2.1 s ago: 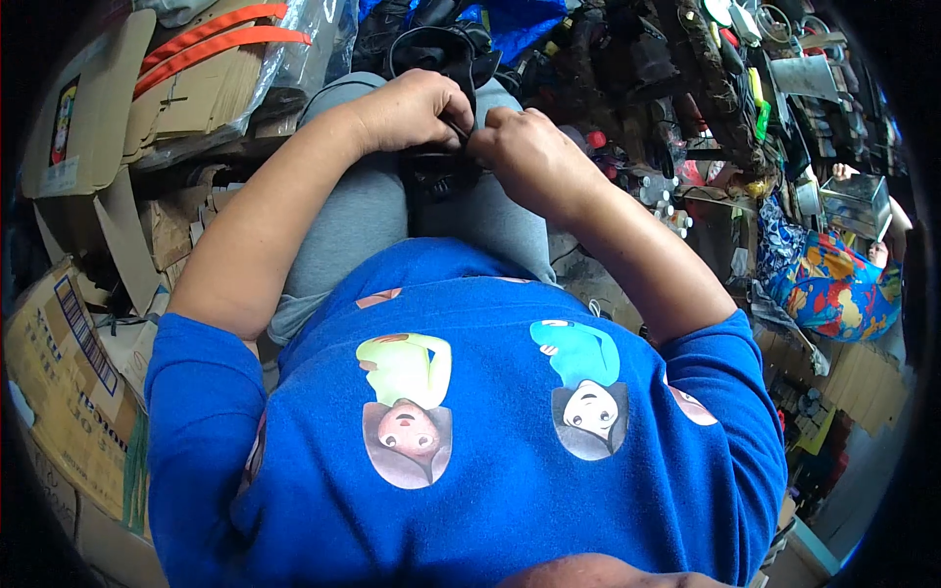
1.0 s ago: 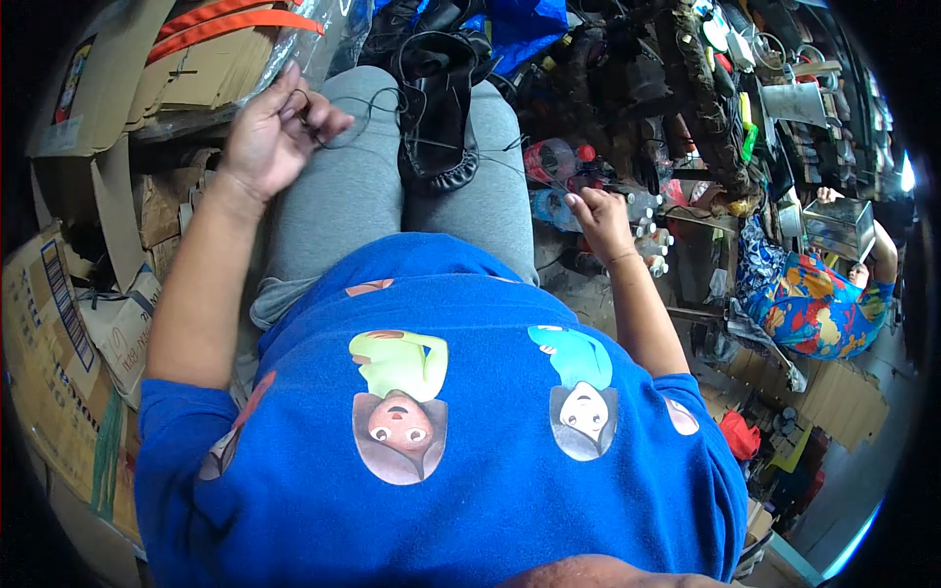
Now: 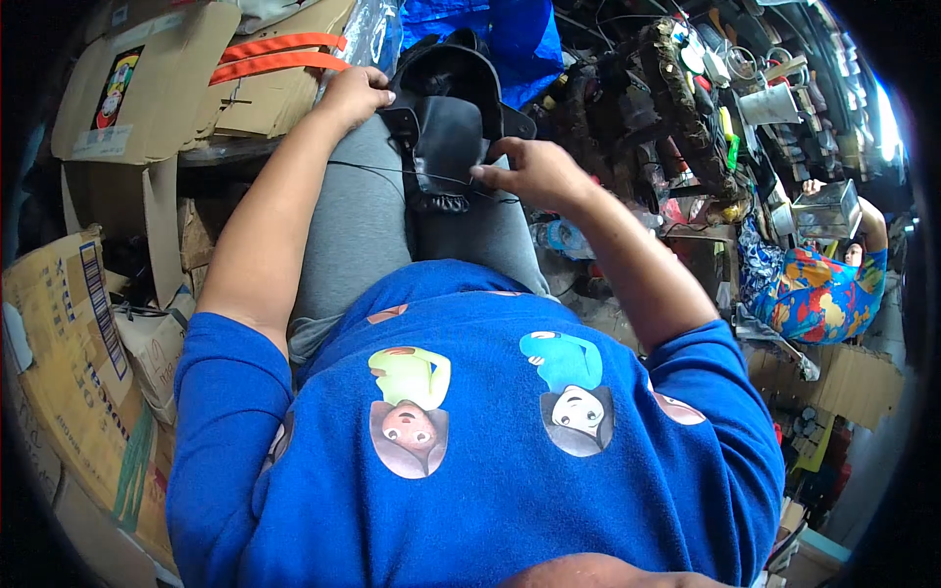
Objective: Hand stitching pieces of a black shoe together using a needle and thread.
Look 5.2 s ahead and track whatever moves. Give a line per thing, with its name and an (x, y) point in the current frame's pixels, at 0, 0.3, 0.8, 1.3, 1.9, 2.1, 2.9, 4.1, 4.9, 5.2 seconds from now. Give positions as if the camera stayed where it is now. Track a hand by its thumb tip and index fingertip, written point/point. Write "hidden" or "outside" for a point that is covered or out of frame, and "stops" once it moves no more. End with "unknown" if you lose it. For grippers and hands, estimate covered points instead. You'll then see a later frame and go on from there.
black leather shoe: (448, 129) (461, 140) (468, 167) (465, 166) (471, 167) (469, 168) (473, 168) (476, 146) stops
black thread: (404, 172) (446, 172) (505, 173) (525, 213) (545, 222) (544, 221) (503, 184) (467, 167) (510, 195) (510, 194)
left hand: (391, 98)/(386, 87) (428, 102)/(426, 80) (489, 172)/(489, 153) (479, 166)/(487, 163) (491, 171)/(498, 168) (486, 170)/(498, 168) (492, 173)/(505, 172) (434, 139)/(466, 128) (447, 175)/(467, 170) (445, 176)/(467, 171)
right hand: (483, 175)/(500, 161) (479, 175)/(501, 160) (510, 205)/(523, 210) (527, 197)/(518, 182) (535, 195)/(530, 181) (533, 193)/(524, 181) (536, 195)/(523, 182) (519, 190)/(507, 177) stops

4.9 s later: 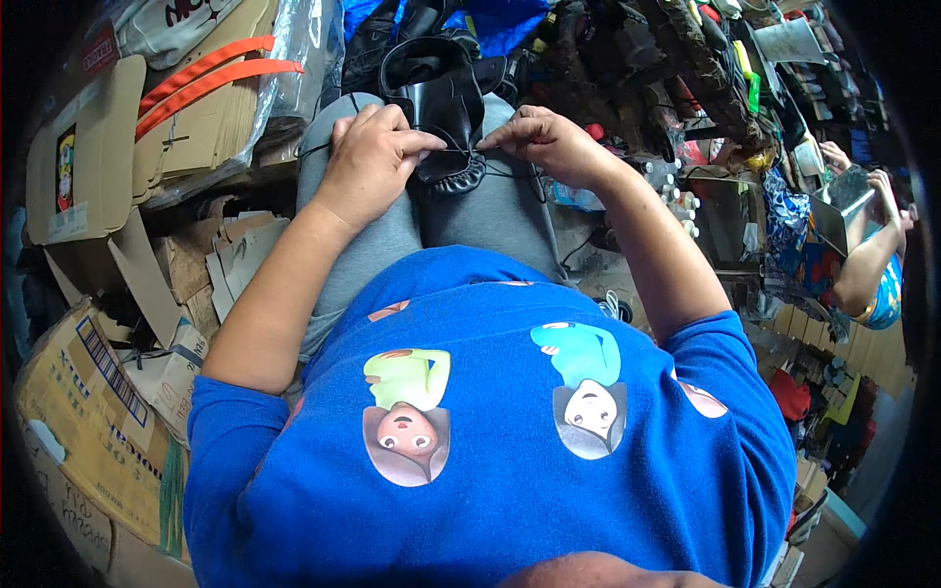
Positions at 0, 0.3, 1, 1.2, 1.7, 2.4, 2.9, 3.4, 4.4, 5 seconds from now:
black leather shoe: (441, 112) (441, 111) (437, 110) (443, 103) (446, 102) (443, 112) (441, 111) (437, 103) (434, 102) (414, 66)
black thread: (493, 165) (493, 164) (489, 164) (482, 155) (468, 143) (460, 153) (472, 146) (498, 152) (463, 143) (483, 121)
metal sewing needle: (473, 150) (472, 149) (467, 147) (461, 145) (454, 149) (431, 182) (438, 154) hidden hidden hidden
metal sewing needle: (454, 150) (455, 149) (452, 149) (479, 145) hidden hidden hidden hidden hidden hidden
left hand: (416, 155)/(437, 146) (414, 157)/(438, 147) (427, 165)/(436, 149) (441, 160)/(439, 143) (439, 156)/(436, 146) (413, 180)/(408, 169) (418, 159)/(414, 156) (441, 146)/(446, 143) (428, 156)/(438, 150) (442, 172)/(446, 173)
right hand: (508, 151)/(482, 144) (505, 152)/(481, 146) (495, 157)/(478, 141) (489, 152)/(475, 140) (483, 147)/(491, 143) (480, 148)/(486, 144) (494, 143)/(499, 140) (529, 158)/(527, 149) (502, 140)/(501, 139) (510, 49)/(492, 62)

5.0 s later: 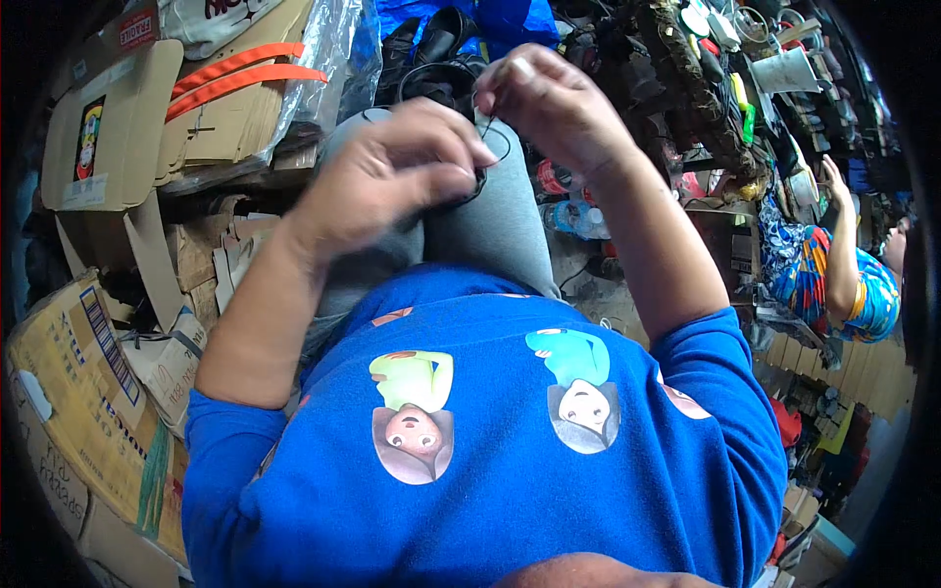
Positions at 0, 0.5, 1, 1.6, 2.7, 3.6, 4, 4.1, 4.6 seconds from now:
black leather shoe: (438, 85) (438, 85) (454, 162) (452, 170) (447, 134) (447, 134) (448, 144) (447, 149) (456, 173)
black thread: (496, 140) (469, 159) (476, 156) (500, 182) (498, 153) (491, 156) (512, 169) (514, 181) (484, 188)
metal sewing needle: hidden hidden (488, 146) (480, 166) hidden hidden hidden hidden hidden
left hand: (457, 181)/(459, 183) (135, 233)/(128, 219) (468, 148)/(473, 125) (461, 169)/(481, 162) (356, 133)/(337, 156) (386, 73)/(383, 62) (479, 131)/(456, 122) (489, 139)/(474, 137) (492, 147)/(476, 133)
right hand: (524, 77)/(508, 88) (676, 207)/(678, 203) (507, 144)/(501, 138) (506, 177)/(493, 165) (626, 164)/(611, 159) (645, 179)/(618, 176) (626, 181)/(613, 178) (599, 168)/(587, 162) (513, 203)/(533, 208)

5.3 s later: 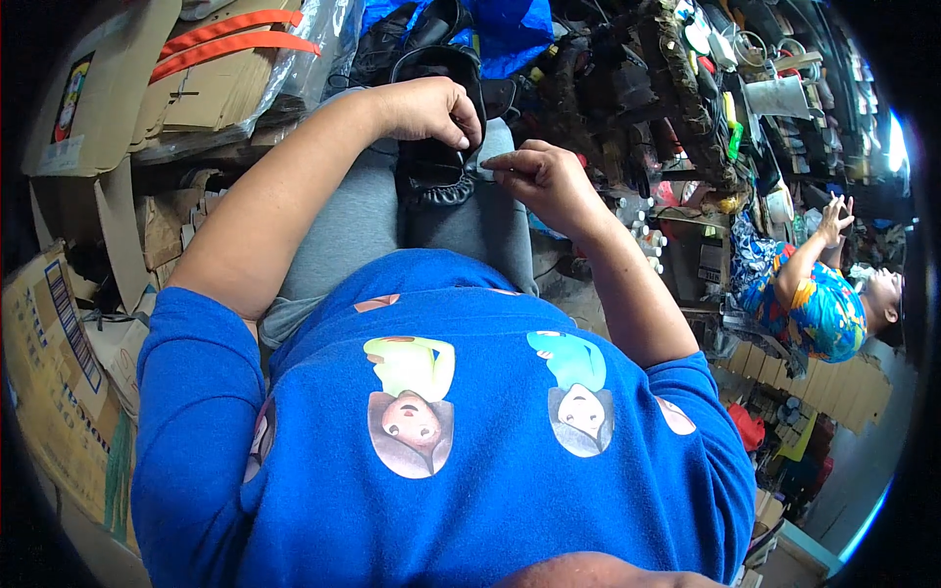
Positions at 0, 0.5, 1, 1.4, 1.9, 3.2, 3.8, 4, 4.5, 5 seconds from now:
black leather shoe: (440, 150) (442, 148) (437, 150) (446, 128) (447, 127) (446, 122) (453, 121) (451, 119) (452, 111) (452, 108)
black thread: (478, 176) (472, 169) (490, 181) (431, 156) (447, 158) (477, 169) (472, 160) (485, 161) (499, 164) (492, 173)
metal sewing needle: (475, 166) (478, 159) (477, 162) (472, 162) (468, 162) (469, 157) (448, 155) (449, 159) hidden hidden
left hand: (463, 151)/(473, 146) (468, 152)/(480, 147) (452, 163)/(478, 148) (392, 116)/(429, 98) (418, 161)/(425, 154) (431, 165)/(437, 148) (428, 158)/(421, 153) (428, 160)/(429, 154) (463, 159)/(446, 154) (478, 170)/(442, 164)
right hand: (503, 181)/(491, 165) (504, 173)/(491, 159) (496, 172)/(485, 161) (490, 174)/(482, 161) (508, 181)/(479, 162) (487, 175)/(474, 154) (491, 160)/(495, 158) (495, 166)/(499, 163) (537, 170)/(535, 172) (496, 193)/(503, 181)

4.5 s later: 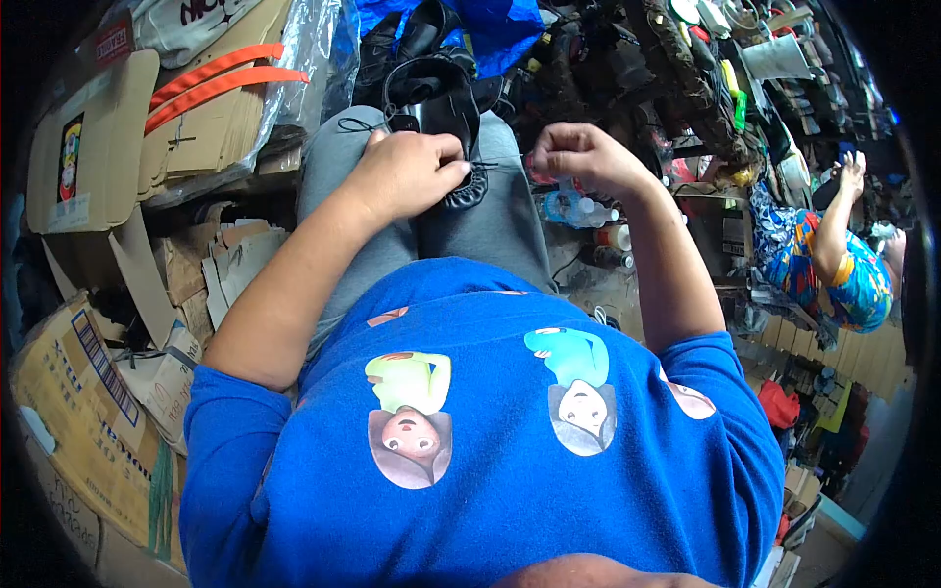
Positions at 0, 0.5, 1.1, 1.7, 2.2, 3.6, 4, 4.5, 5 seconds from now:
black leather shoe: (444, 121) (443, 117) (442, 117) (436, 128) (423, 95) (438, 170) (439, 176) (437, 165) (429, 134)
black thread: (500, 166) (495, 175) (500, 167) (461, 166) (497, 126) (490, 170) (487, 174) (452, 142) (481, 148)
left hand: (463, 166)/(445, 163) (480, 174)/(443, 173) (478, 173)/(442, 174) (412, 177)/(424, 172) (470, 186)/(461, 204) (452, 160)/(454, 146) (449, 172)/(467, 161) (448, 154)/(458, 131) (329, 180)/(328, 183)
right hand: (538, 167)/(537, 169) (501, 194)/(507, 182) (524, 163)/(532, 154) (501, 159)/(497, 157) (534, 76)/(509, 91) (491, 162)/(480, 153) (500, 174)/(481, 164) (482, 167)/(474, 163) (639, 143)/(618, 140)

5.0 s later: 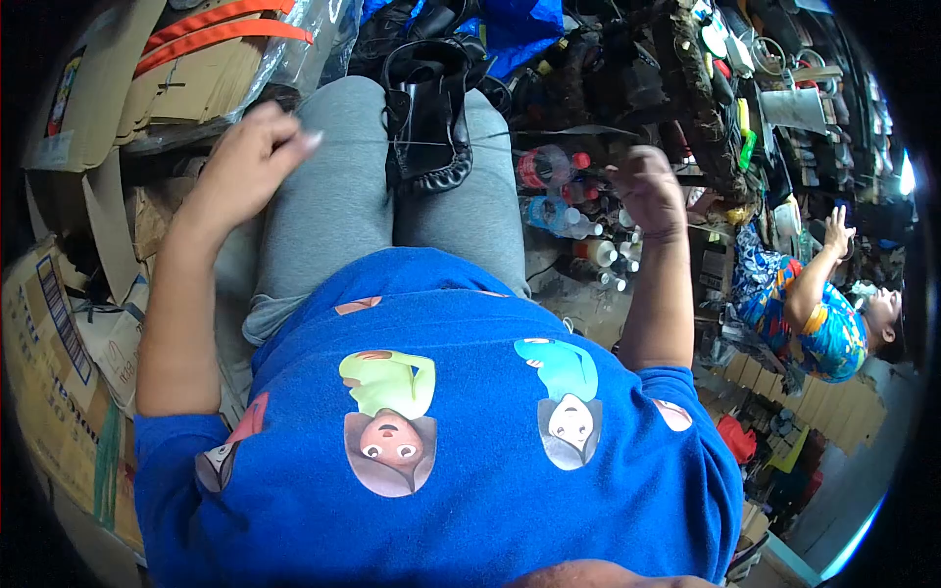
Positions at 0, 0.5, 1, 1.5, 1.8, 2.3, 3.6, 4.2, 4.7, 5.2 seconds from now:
black leather shoe: (428, 118) (428, 118) (431, 132) (437, 153) (438, 164) (434, 146) (434, 123) stops
black thread: (478, 140) (374, 137) (427, 160) (367, 213) (429, 174) (432, 174) (342, 184) (356, 212) (390, 138) (468, 173)
metal sewing needle: hidden hidden hidden hidden hidden (493, 161) (464, 164) stops
metal sewing needle: hidden hidden hidden hidden hidden hidden hidden hidden (398, 176) (445, 159)
left hand: (313, 148)/(311, 151) (271, 74)/(271, 121) (496, 101)/(472, 68) (481, 135)/(472, 120) (469, 151)/(467, 129) (461, 145)/(463, 130) (328, 27)/(342, 12) (351, 202)/(360, 181) (351, 165)/(384, 146) (401, 162)/(430, 153)
right hand: (640, 163)/(619, 156) (543, 184)/(550, 192) (592, 175)/(578, 167) (557, 153)/(553, 145) (472, 186)/(484, 179) (511, 189)/(513, 191) (489, 178)/(477, 162) (490, 196)/(469, 169) (489, 198)/(467, 170) (491, 165)/(470, 157)

